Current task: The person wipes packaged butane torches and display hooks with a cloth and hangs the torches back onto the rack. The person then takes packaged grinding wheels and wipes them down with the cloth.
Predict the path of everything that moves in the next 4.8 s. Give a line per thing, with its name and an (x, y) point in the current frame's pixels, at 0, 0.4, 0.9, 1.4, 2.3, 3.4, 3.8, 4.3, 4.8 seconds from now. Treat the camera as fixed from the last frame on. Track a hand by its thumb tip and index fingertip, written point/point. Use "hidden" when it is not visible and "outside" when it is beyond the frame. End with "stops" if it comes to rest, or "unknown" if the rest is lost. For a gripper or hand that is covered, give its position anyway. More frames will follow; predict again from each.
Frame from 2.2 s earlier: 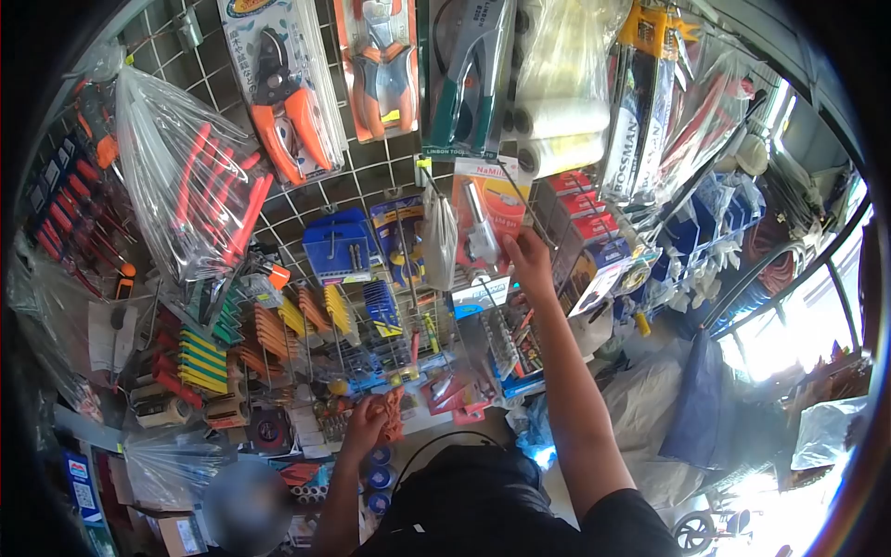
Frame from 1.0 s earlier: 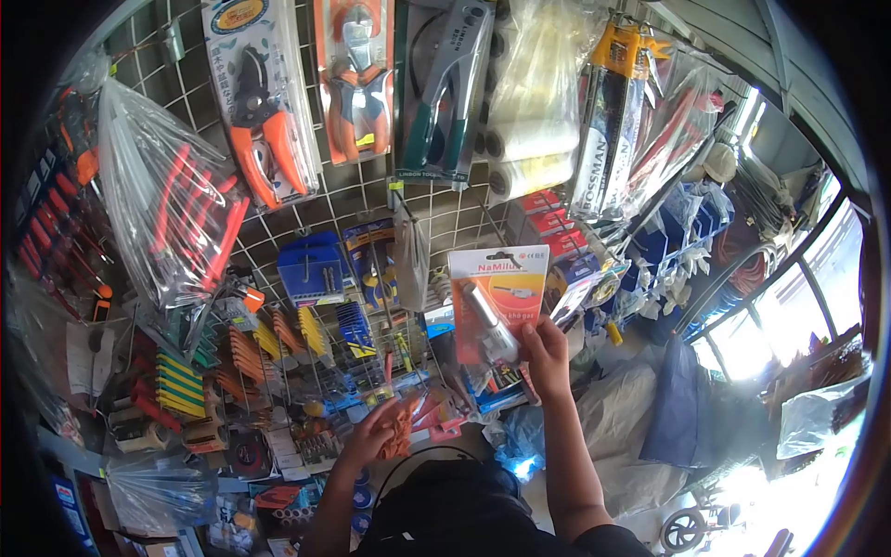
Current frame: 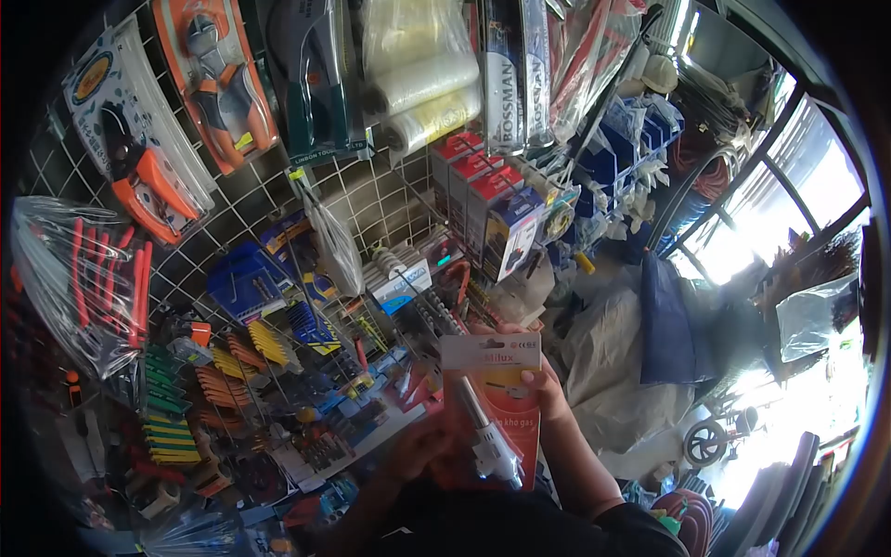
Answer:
packaged butane torch on red-orange card: (489, 409) (488, 416) (497, 365) (502, 360) (442, 415) (456, 386) (442, 381) (405, 366) (412, 368)
orange cloth: (436, 457) (434, 460) (433, 387) (473, 385) (445, 325) (448, 363) (442, 370) (461, 400) (449, 407)
left hand: (446, 439)/(457, 420) (449, 442)/(463, 421) (448, 390)/(418, 362) (481, 424)/(467, 384) (443, 336)/(449, 313) (417, 385)/(388, 350) (409, 394)/(431, 368) (378, 378)/(405, 358) (388, 380)/(434, 369)
right hand: (528, 377)/(499, 322) (527, 383)/(495, 332) (539, 367)/(493, 354) (521, 368)/(492, 350) (461, 443)/(441, 436) (491, 378)/(473, 359) (441, 413)/(424, 373) (460, 411)/(456, 380) (441, 424)/(427, 403)

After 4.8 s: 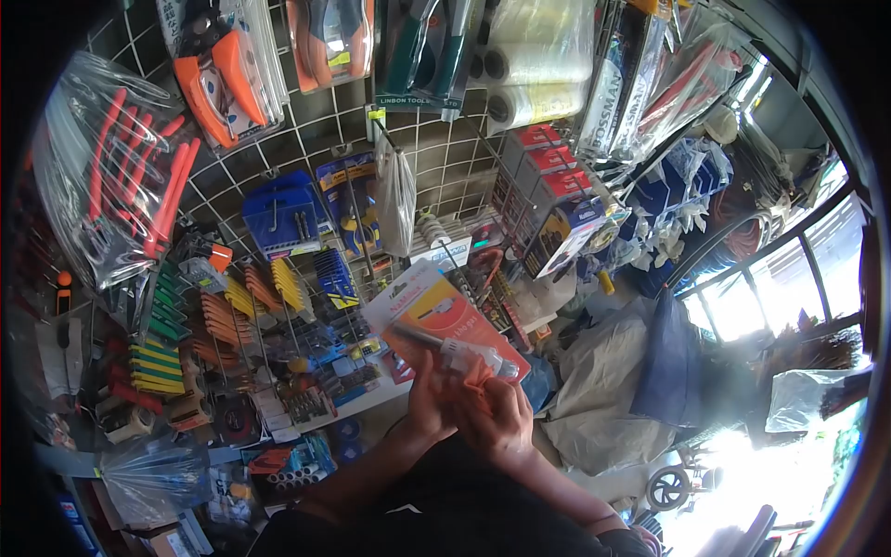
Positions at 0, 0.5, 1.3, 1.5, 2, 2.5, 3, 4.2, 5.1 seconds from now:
packaged butane torch on red-orange card: (444, 344) (434, 338) (462, 341) (475, 338) (471, 353) (434, 336) (439, 339) (447, 345) (477, 349)
orange cloth: (477, 393) (469, 390) (481, 390) (494, 402) (556, 370) (486, 371) (494, 384) (511, 395) (494, 380)
left hand: (416, 351)/(467, 350) (410, 362)/(446, 364) (413, 351)/(457, 346) (440, 363)/(493, 346) (433, 344)/(492, 327) (390, 327)/(452, 301) (390, 326)/(462, 308) (401, 318)/(479, 305) (438, 360)/(489, 339)
right hand: (463, 408)/(459, 385) (459, 413)/(459, 391) (470, 412)/(467, 392) (502, 393)/(508, 377) (577, 336)/(573, 326) (478, 396)/(499, 357) (492, 399)/(499, 360) (505, 399)/(516, 387) (462, 390)/(476, 345)

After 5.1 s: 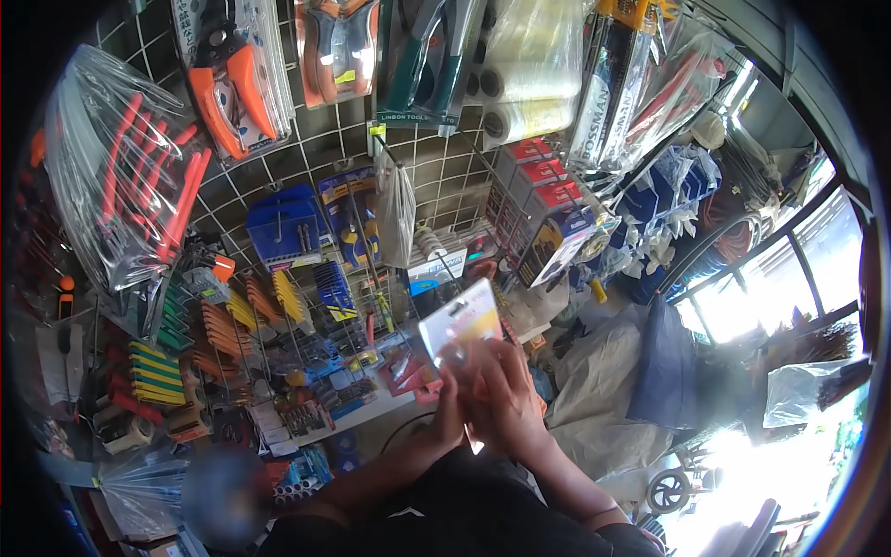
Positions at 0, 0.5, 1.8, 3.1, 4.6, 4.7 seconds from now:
packaged butane torch on red-orange card: (476, 355) (494, 374) (505, 374) (474, 396) (489, 400) (500, 402)
orange cloth: (494, 383) (492, 377) (486, 353) (474, 337) (400, 361) (457, 377)
left hand: (440, 365)/(487, 345) (465, 352)/(488, 345) (479, 384)/(475, 345) (464, 349)/(464, 321) (390, 365)/(373, 326) (455, 400)/(460, 363)
right hand: (463, 394)/(476, 350) (553, 339)/(544, 320) (518, 379)/(504, 365) (491, 400)/(480, 381) (512, 384)/(493, 377) (513, 378)/(495, 369)

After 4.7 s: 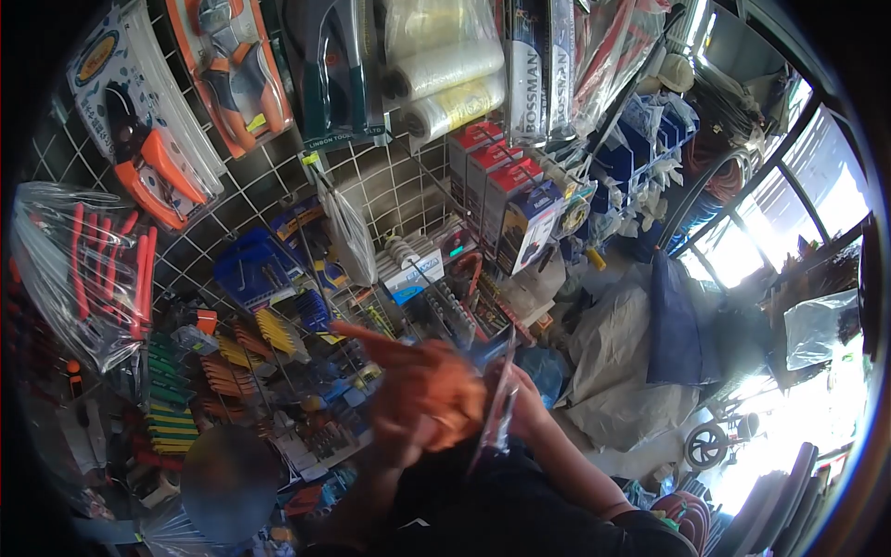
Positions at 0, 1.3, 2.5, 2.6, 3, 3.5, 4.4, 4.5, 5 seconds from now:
packaged butane torch on red-orange card: (496, 400) (456, 427) (477, 393) (474, 389) (443, 365) (476, 376) (493, 406) (491, 404) (459, 394)
orange cloth: (426, 391) (472, 359) (482, 397) (474, 393) (462, 407) (488, 385) (528, 435) (528, 435) (478, 415)
left hand: (426, 415)/(428, 376) (495, 394)/(495, 343) (443, 389)/(482, 390) (440, 388)/(473, 381) (403, 365)/(441, 353) (448, 376)/(477, 360) (479, 419)/(499, 394) (477, 419)/(494, 393) (405, 442)/(399, 428)
right hand: (505, 373)/(485, 367) (492, 377)/(464, 363) (530, 357)/(528, 332) (511, 379)/(514, 341) (483, 417)/(482, 403) (468, 389)/(455, 373) (520, 393)/(511, 404) (518, 397)/(512, 405) (466, 387)/(470, 391)

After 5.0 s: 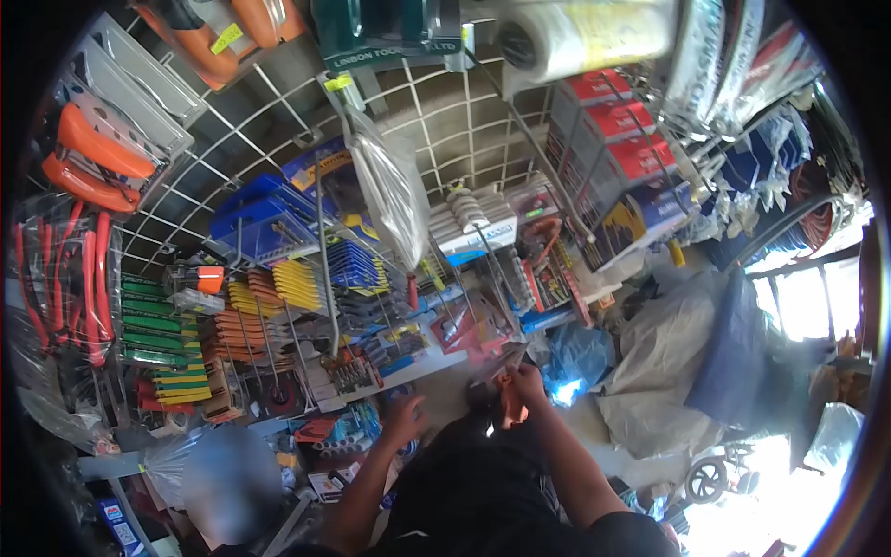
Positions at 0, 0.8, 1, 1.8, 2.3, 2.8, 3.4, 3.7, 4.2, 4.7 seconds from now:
packaged butane torch on red-orange card: (497, 370) (462, 388) (465, 384) (408, 426) (399, 432) (405, 423) (405, 431) (399, 421) (444, 406) (456, 413)
orange cloth: (511, 398) (511, 413) (518, 406) (469, 105) (488, 106) (479, 94) (556, 230) (594, 303) (581, 341) (561, 261)
left hand: (426, 413)/(424, 396) (438, 401)/(431, 375) (440, 395)/(438, 382) (395, 424)/(391, 421) (392, 429)/(391, 438) (398, 423)/(393, 423) (394, 435)/(390, 433) (385, 425)/(381, 419) (406, 423)/(406, 415) (418, 429)/(415, 421)
right hand: (507, 366)/(509, 368) (482, 388)/(494, 395) (497, 378)/(506, 387) (501, 57)/(462, 50) (487, 64)/(463, 67) (471, 36)/(436, 42) (555, 184)/(524, 161) (554, 282)/(543, 236) (570, 302)/(583, 284) (561, 207)/(559, 229)

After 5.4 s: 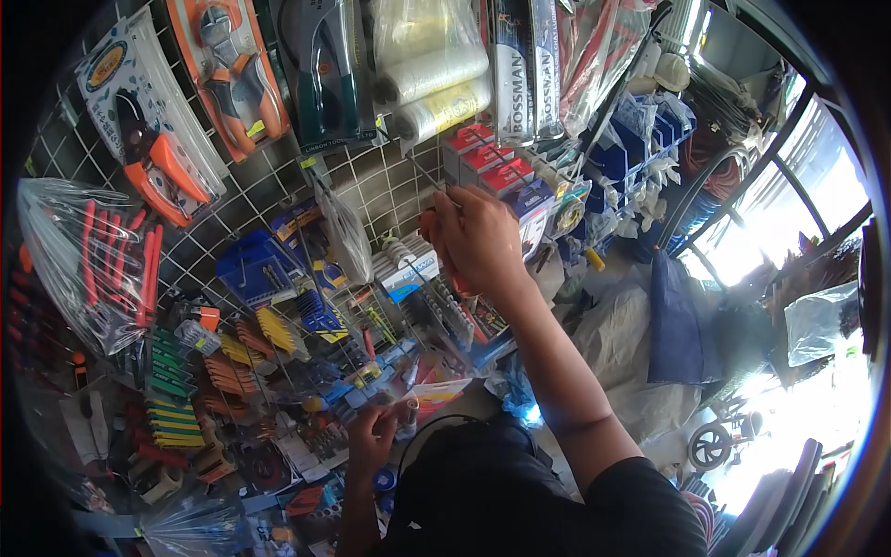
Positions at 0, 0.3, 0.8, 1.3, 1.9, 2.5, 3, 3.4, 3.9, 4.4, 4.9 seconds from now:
packaged butane torch on red-orange card: (422, 401) (420, 398) (419, 397) (424, 397) (424, 398) (424, 398) (424, 397) (424, 396) (423, 397) (419, 393) (444, 337)
orange cloth: (450, 240) (445, 242) (443, 250) (448, 223) (445, 233) (444, 234) (443, 228) (442, 225) (442, 231) (436, 241) (507, 340)
left hand: (394, 418)/(390, 413) (393, 416)/(388, 412) (387, 417)/(381, 413) (394, 412)/(388, 410) (393, 416)/(387, 413) (392, 415)/(388, 412) (391, 412)/(388, 409) (390, 412)/(386, 409) (392, 414)/(387, 410) (390, 409)/(385, 407) (412, 353)/(408, 347)
right hand: (441, 197)/(450, 216) (436, 204)/(447, 224) (433, 208)/(446, 226) (441, 180)/(454, 201) (443, 186)/(447, 208) (445, 184)/(446, 202) (447, 178)/(447, 199) (447, 178)/(446, 196) (445, 186)/(445, 203) (437, 197)/(439, 215) (500, 292)/(494, 311)

